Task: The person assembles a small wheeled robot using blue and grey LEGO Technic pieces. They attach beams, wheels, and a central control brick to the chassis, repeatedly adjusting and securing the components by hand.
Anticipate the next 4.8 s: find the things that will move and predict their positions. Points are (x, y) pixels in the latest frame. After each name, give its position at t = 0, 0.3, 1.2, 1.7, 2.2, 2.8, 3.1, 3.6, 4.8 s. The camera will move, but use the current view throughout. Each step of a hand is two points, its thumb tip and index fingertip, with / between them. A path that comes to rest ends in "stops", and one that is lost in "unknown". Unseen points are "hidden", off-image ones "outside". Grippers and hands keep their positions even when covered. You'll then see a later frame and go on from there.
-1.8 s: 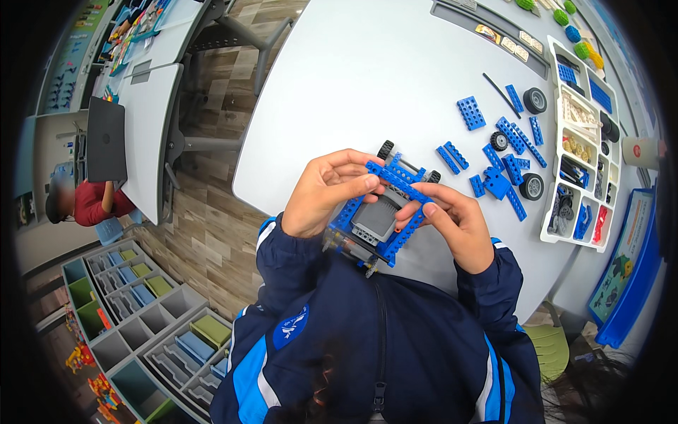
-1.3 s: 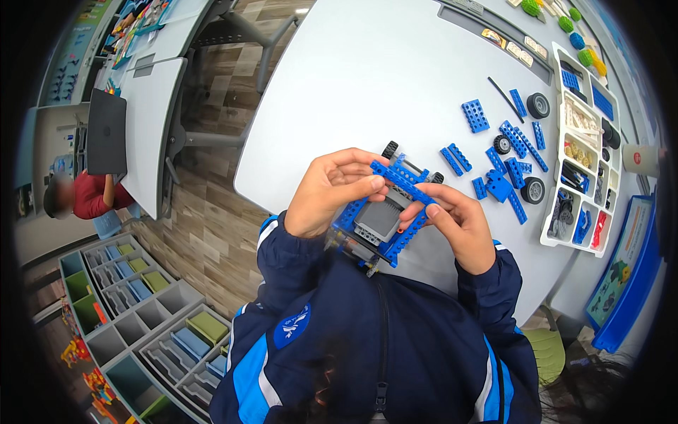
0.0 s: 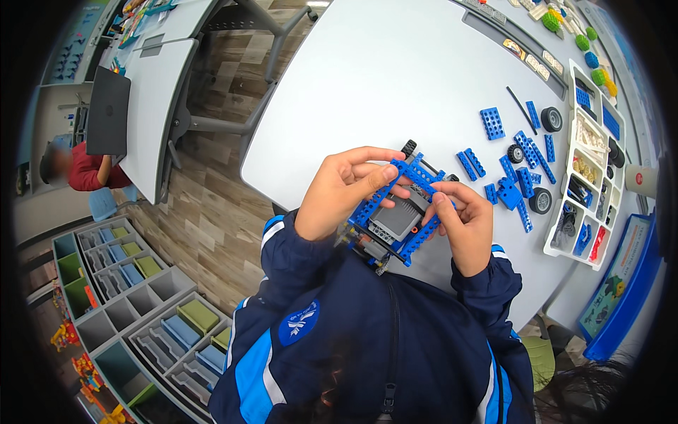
right hand: (434, 196)/(426, 189) (434, 195)/(427, 188) (436, 197)/(425, 188) (434, 202)/(425, 192) (430, 204)/(425, 190) (451, 194)/(425, 188) (462, 194)/(430, 187) (448, 204)/(426, 188) (451, 215)/(424, 188)

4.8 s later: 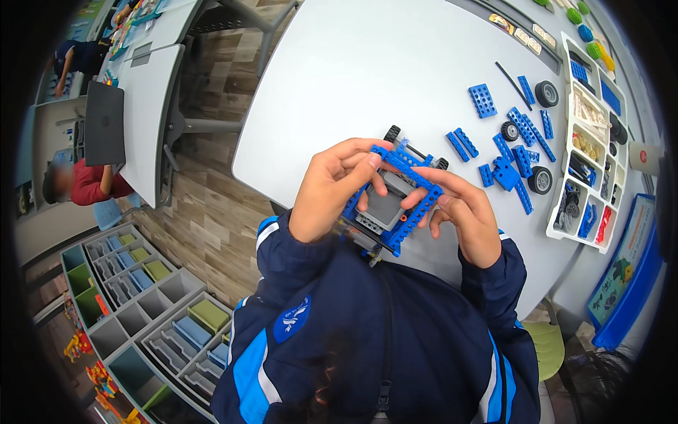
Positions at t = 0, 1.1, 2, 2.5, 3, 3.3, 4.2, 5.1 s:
blue and grey wheeled LEGO robot: (385, 200) (386, 200) (387, 200) (390, 203) (401, 197) (397, 202) (397, 202) (401, 193)
long blue LEGO Technic beam: (406, 170) (406, 170) (408, 170) (415, 166) (432, 157) (452, 135) (420, 155) (419, 151)
left hand: (378, 156)/(392, 147) (377, 159)/(391, 149) (380, 159)/(392, 152) (386, 157)/(402, 147) (390, 151)/(403, 140) (387, 153)/(404, 144) (394, 155)/(409, 156) (396, 147)/(403, 156)
right hand: (443, 199)/(413, 172) (434, 195)/(413, 174) (437, 193)/(414, 171) (440, 189)/(423, 164) (464, 164)/(448, 147) (478, 161)/(470, 136) (449, 174)/(438, 158) (450, 162)/(438, 145)

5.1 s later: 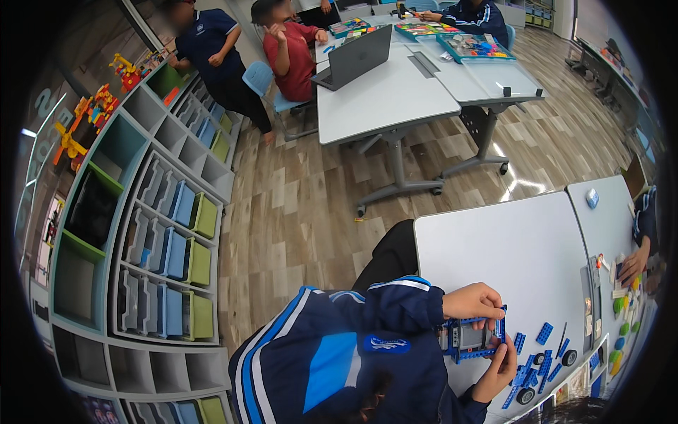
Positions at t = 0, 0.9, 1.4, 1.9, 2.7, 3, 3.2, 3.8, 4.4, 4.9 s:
long blue LEGO Technic beam: (502, 326) (502, 328) (502, 327) (500, 329) (489, 331) (492, 330) (495, 328) (505, 330) (512, 325) (513, 327)
left hand: (503, 314)/(497, 321) (504, 312)/(498, 320) (505, 313)/(497, 321) (504, 316)/(502, 323) (493, 315)/(496, 321) (494, 315)/(497, 320) (498, 311)/(502, 316) (505, 310)/(511, 313) stops
right hand: (505, 345)/(506, 333) (506, 344)/(501, 335) (504, 346)/(499, 337) (503, 348)/(501, 334) (487, 348)/(486, 337) (491, 346)/(490, 335) (494, 344)/(493, 333) (504, 344)/(506, 335) (521, 341)/(522, 332) (517, 341)/(520, 334)

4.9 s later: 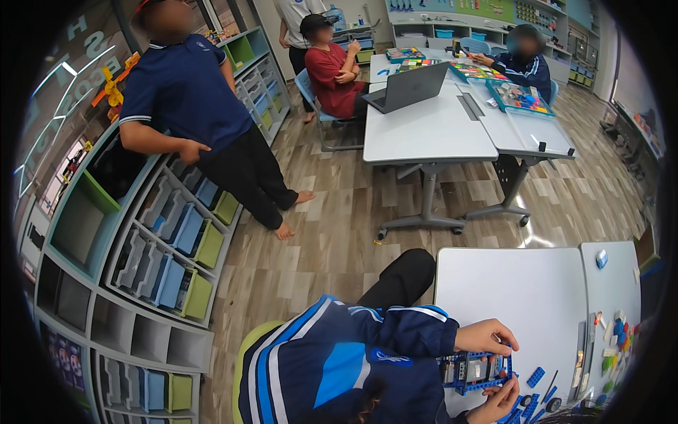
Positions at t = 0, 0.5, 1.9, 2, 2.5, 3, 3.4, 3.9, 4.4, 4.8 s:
left hand: (509, 353)/(514, 352) (511, 351)/(513, 351) (509, 353)/(511, 353) (509, 353)/(511, 353) (509, 354)/(510, 355) (510, 353)/(511, 353) (500, 357)/(509, 352) (504, 344)/(506, 347) (502, 345)/(501, 345) (501, 346)/(499, 344)
right hand: (510, 380)/(512, 375) (509, 381)/(512, 376) (509, 382)/(512, 377) (509, 382)/(511, 377) (507, 383)/(510, 376) (507, 384)/(510, 377) (502, 387)/(504, 378) (499, 383)/(500, 374) stops

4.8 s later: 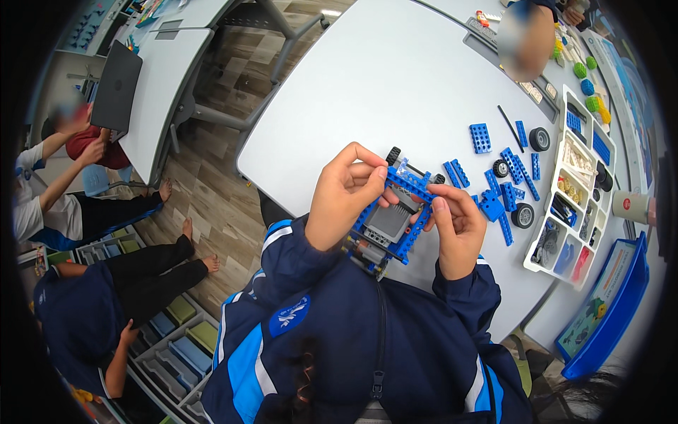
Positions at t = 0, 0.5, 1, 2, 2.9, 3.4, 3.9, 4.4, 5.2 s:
blue and grey wheeled LEGO robot: (388, 218) (393, 215) (395, 208) (397, 208) (398, 201) (401, 199) (405, 193) stops
long blue LEGO Technic beam: (409, 187) (406, 192) (409, 200) (402, 199) (400, 208) (399, 208) (401, 218) stops
left hand: (385, 170)/(384, 168) (386, 180)/(390, 168) (386, 182)/(392, 181) (383, 182)/(387, 180) (376, 192)/(380, 181) (375, 186)/(377, 180) (374, 204)/(375, 185) (370, 204)/(369, 187) (375, 218)/(382, 188)
right hand: (434, 200)/(430, 187) (429, 208)/(426, 195) (426, 213)/(424, 199) (428, 220)/(422, 198) (425, 233)/(420, 202) (424, 232)/(421, 213) (422, 249)/(424, 213) (418, 246)/(428, 209) (426, 247)/(428, 222)

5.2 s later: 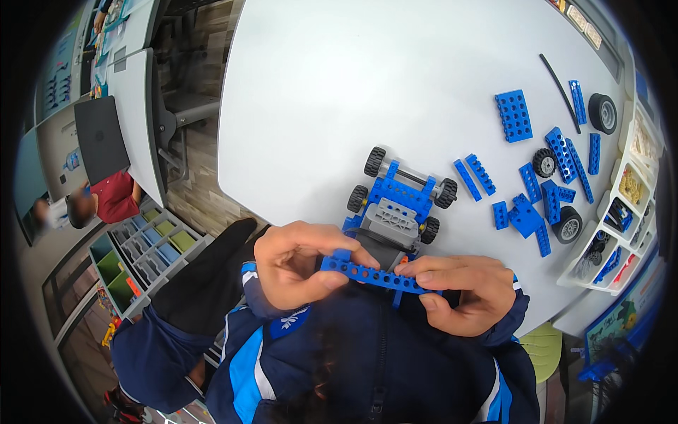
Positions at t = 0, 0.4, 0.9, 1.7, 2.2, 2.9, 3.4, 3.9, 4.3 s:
blue and grey wheeled LEGO robot: (391, 224) (392, 223) (380, 244) (328, 308) (325, 311) (315, 319) (322, 320) stops
long blue LEGO Technic beam: (379, 278) (382, 284) (382, 306) (374, 336) (355, 328) (335, 339) (334, 344) (337, 344) (334, 352)
left hand: (342, 284)/(350, 240) (349, 285)/(358, 248) (346, 300)/(362, 273) (324, 343)/(333, 327) (298, 341)/(302, 316) (310, 354)/(316, 319) (322, 358)/(320, 324) (325, 361)/(316, 325) (323, 365)/(315, 332)
right hand: (420, 295)/(418, 275) (420, 298)/(425, 280) (415, 316)/(420, 307) (425, 339)/(432, 331) (413, 337)/(417, 311) (351, 334)/(340, 323) (351, 336)/(333, 335) (346, 339)/(339, 337) (339, 349)/(337, 344)

